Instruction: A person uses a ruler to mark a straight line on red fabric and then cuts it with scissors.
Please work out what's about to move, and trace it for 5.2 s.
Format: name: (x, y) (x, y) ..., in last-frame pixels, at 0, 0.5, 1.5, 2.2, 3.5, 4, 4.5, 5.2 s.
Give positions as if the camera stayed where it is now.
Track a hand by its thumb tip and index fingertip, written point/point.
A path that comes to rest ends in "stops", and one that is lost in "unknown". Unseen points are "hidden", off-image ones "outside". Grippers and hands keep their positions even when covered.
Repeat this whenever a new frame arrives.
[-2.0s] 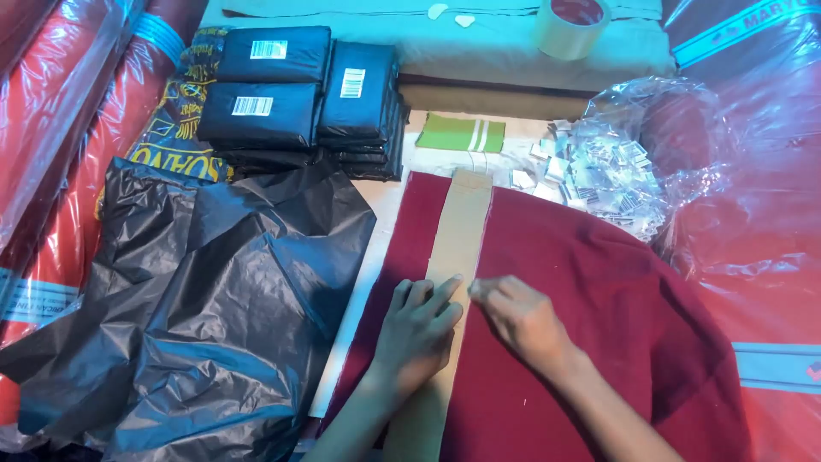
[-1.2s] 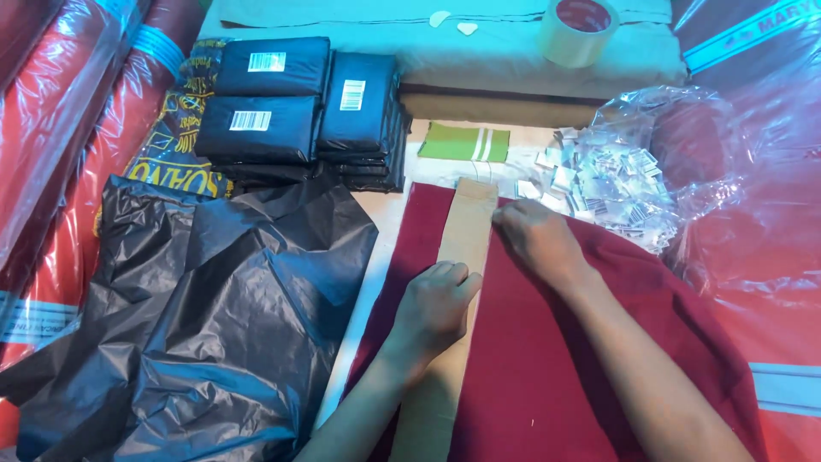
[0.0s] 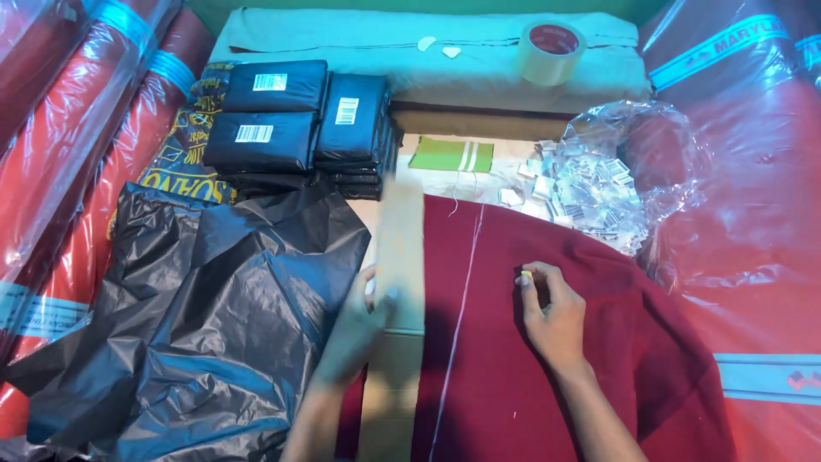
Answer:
brown cardboard ruler strip: (398, 321) (406, 313) (458, 162) (467, 154) stops
small yellow tailor's chalk: (526, 276) (528, 278) (500, 238) (481, 271) (475, 154) stops
left hand: (394, 290)/(391, 268) (465, 339)/(448, 316) (412, 162)/(420, 176) (443, 234)/(453, 226) (459, 253)/(458, 222) (426, 283)/(425, 247) (386, 340)/(362, 312) (368, 366)/(355, 362)
right hand: (527, 279)/(526, 270) (530, 281)/(520, 271) (526, 224)/(514, 221) (488, 280)/(485, 274) (532, 333)/(551, 287) (633, 322)/(662, 288) (601, 328)/(622, 316) (608, 285)/(613, 274)

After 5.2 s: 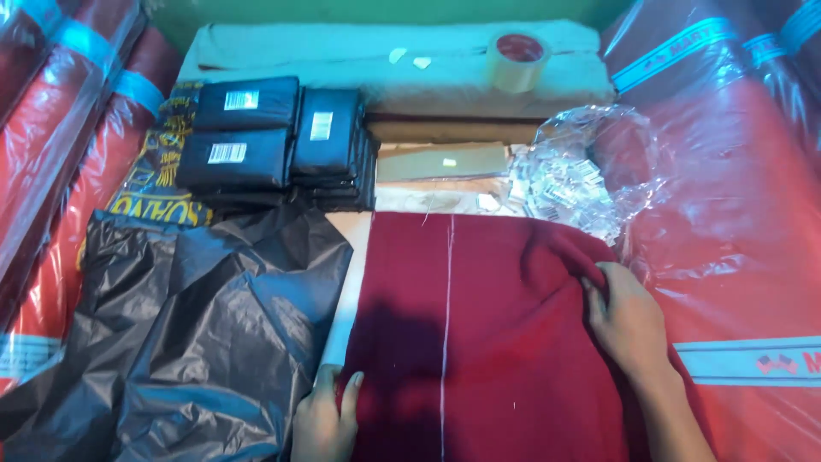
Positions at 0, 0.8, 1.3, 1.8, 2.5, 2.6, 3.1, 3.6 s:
dark red fabric piece: (500, 340) (501, 347) (486, 346) (483, 345) (484, 344) (487, 344) (493, 346) (497, 342)
red-handled scissors: hidden hidden hidden hidden (658, 275) (696, 280) (548, 374) (572, 365)
left hand: (358, 380)/(345, 376) (358, 402)/(349, 387) (355, 393)/(348, 375) (354, 391)/(345, 375) (353, 389)/(347, 375) (354, 389)/(346, 375) (354, 392)/(349, 380) (361, 384)/(352, 378)
right hand: (588, 285)/(593, 274) (614, 311)/(611, 342) (585, 325)/(593, 336) (572, 334)/(585, 341) (643, 302)/(650, 275) (668, 300)/(692, 273) (550, 412)/(567, 396) (573, 385)/(574, 347)

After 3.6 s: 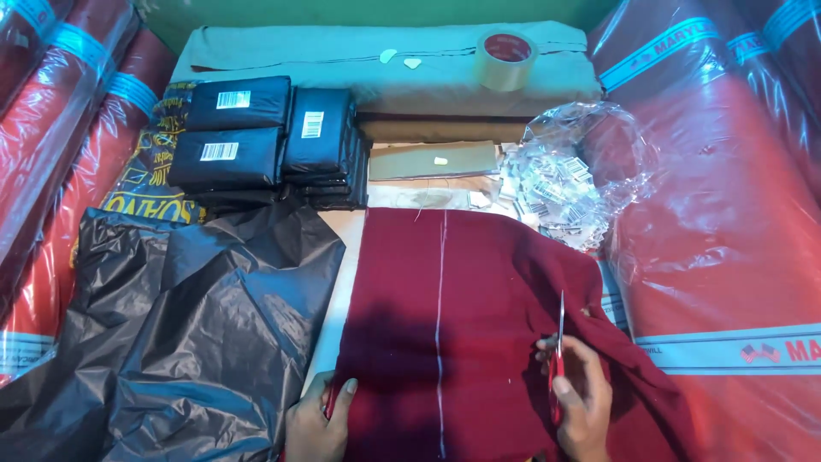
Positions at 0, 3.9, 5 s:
dark red fabric piece: (488, 340) (493, 320) (501, 285)
red-handled scissors: (558, 359) (540, 235) (538, 226)
right hand: (559, 379)/(559, 341) (534, 244)/(548, 234) (536, 239)/(543, 216)

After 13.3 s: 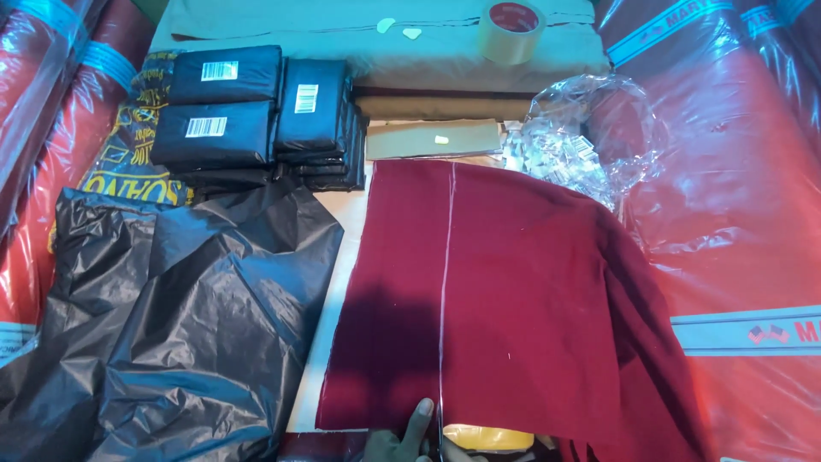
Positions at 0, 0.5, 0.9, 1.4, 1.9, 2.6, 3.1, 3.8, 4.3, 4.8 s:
left hand: (425, 424)/(425, 405) (420, 424)/(422, 410) (429, 404)/(423, 414) (430, 411)/(418, 413) (427, 405)/(418, 430) (425, 407)/(416, 432) (400, 399)/(393, 437) (356, 399)/(382, 453) (382, 397)/(390, 449) (423, 409)/(391, 450)

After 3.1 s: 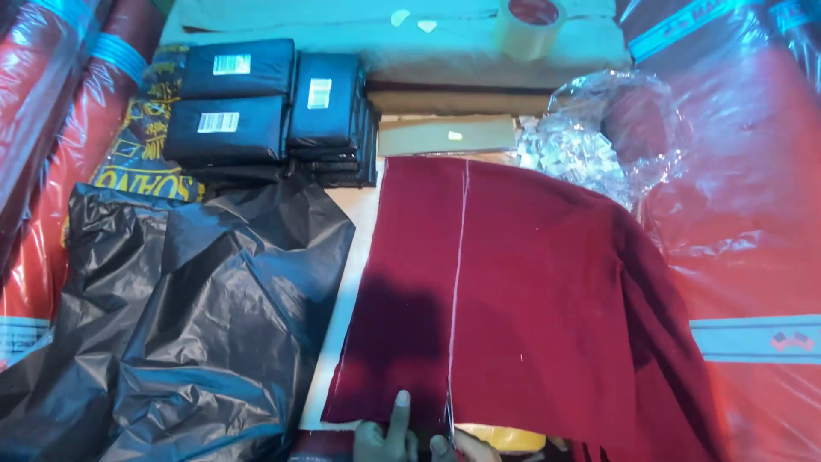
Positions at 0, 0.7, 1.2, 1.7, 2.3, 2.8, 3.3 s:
left hand: (410, 399)/(403, 438) (366, 399)/(392, 454) (392, 398)/(400, 450) (433, 409)/(400, 450) (431, 410)/(414, 441) (426, 413)/(421, 409) (424, 412)/(417, 428)
right hand: (434, 426)/(430, 444) (439, 429)/outside (437, 429)/(431, 439) (428, 428)/(429, 450) (428, 420)/(432, 448) (426, 414)/(428, 443) (434, 413)/(426, 439)

